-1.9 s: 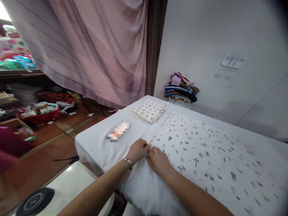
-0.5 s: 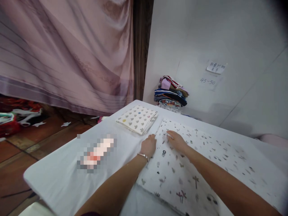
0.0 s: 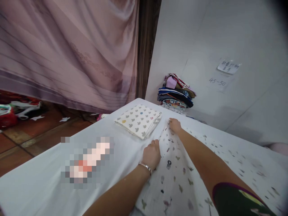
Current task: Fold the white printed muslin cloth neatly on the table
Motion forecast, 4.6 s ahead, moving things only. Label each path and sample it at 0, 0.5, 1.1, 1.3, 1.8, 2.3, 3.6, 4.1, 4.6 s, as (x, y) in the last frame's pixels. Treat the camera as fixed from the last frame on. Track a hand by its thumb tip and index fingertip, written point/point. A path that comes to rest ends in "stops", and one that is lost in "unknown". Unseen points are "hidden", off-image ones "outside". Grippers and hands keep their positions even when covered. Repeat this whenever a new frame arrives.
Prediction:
white muslin cloth with palm and flamingo print: (202, 164) (204, 164) (204, 166) (205, 166) (210, 172) (212, 179) (199, 168) (195, 162) (201, 171)
left hand: (156, 147)/(158, 146) (155, 148)/(157, 146) (154, 147)/(156, 145) (154, 147)/(156, 145) (154, 146)/(156, 145) (157, 144)/(156, 144) (160, 143)/(157, 144) unknown
right hand: (171, 122)/(169, 120) (168, 121)/(168, 119) (165, 125)/(167, 122) (165, 125)/(167, 122) (161, 130)/(164, 125) (160, 141)/(163, 133) outside outside outside

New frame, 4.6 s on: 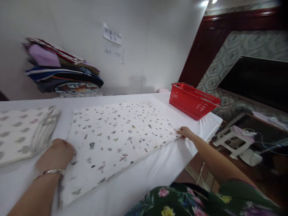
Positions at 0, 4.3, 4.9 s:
white muslin cloth with palm and flamingo print: (121, 131) (125, 126) (130, 126)
left hand: (68, 144)/(65, 147) (72, 170)/(56, 175) (82, 170)/(66, 170)
right hand: (177, 132)/(178, 133) (171, 126)/(171, 123) (174, 128)/(171, 126)

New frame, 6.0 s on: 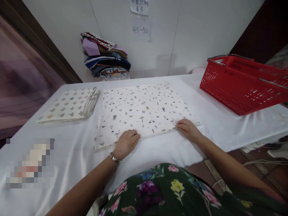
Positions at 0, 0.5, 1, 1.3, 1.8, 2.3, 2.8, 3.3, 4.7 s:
white muslin cloth with palm and flamingo print: (141, 110) (141, 110) (141, 110) (141, 110) (142, 111) (141, 111) (140, 110) (138, 109) (133, 107)
right hand: (179, 128)/(175, 127) (178, 126)/(174, 125) (177, 124)/(174, 124) (176, 127)/(172, 126) (177, 128)/(172, 126) (178, 128)/(174, 127) (173, 119)/(170, 120) (166, 112)/(164, 114) (135, 109)/(134, 103)

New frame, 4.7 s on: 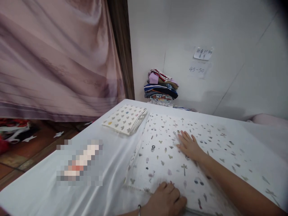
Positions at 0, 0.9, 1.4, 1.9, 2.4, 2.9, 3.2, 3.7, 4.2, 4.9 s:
white muslin cloth with palm and flamingo print: (185, 151) (185, 151) (185, 151) (185, 151) (185, 151) (191, 156) (193, 159) (192, 158) (198, 165) (194, 162)
right hand: (178, 146)/(178, 136) (173, 133)/(175, 126) (198, 132)/(201, 127) (219, 140)/(223, 136) (235, 158)/(239, 152) outside outside outside outside outside

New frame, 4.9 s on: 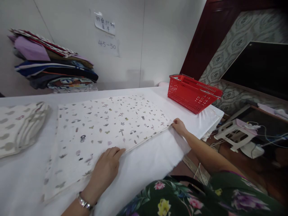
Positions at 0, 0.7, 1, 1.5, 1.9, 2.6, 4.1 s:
right hand: (172, 124)/(173, 123) (174, 125)/(173, 123) (175, 125)/(174, 124) (174, 126)/(172, 124) (174, 126)/(171, 126) (168, 128)/(166, 128) (168, 128)/(165, 127)

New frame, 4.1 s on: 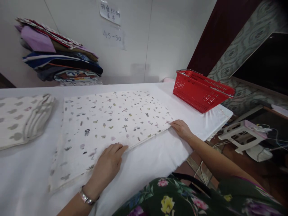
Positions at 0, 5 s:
left hand: (117, 155)/(128, 147) (76, 134)/(73, 129)
right hand: (173, 127)/(169, 125) (153, 107)/(152, 103)

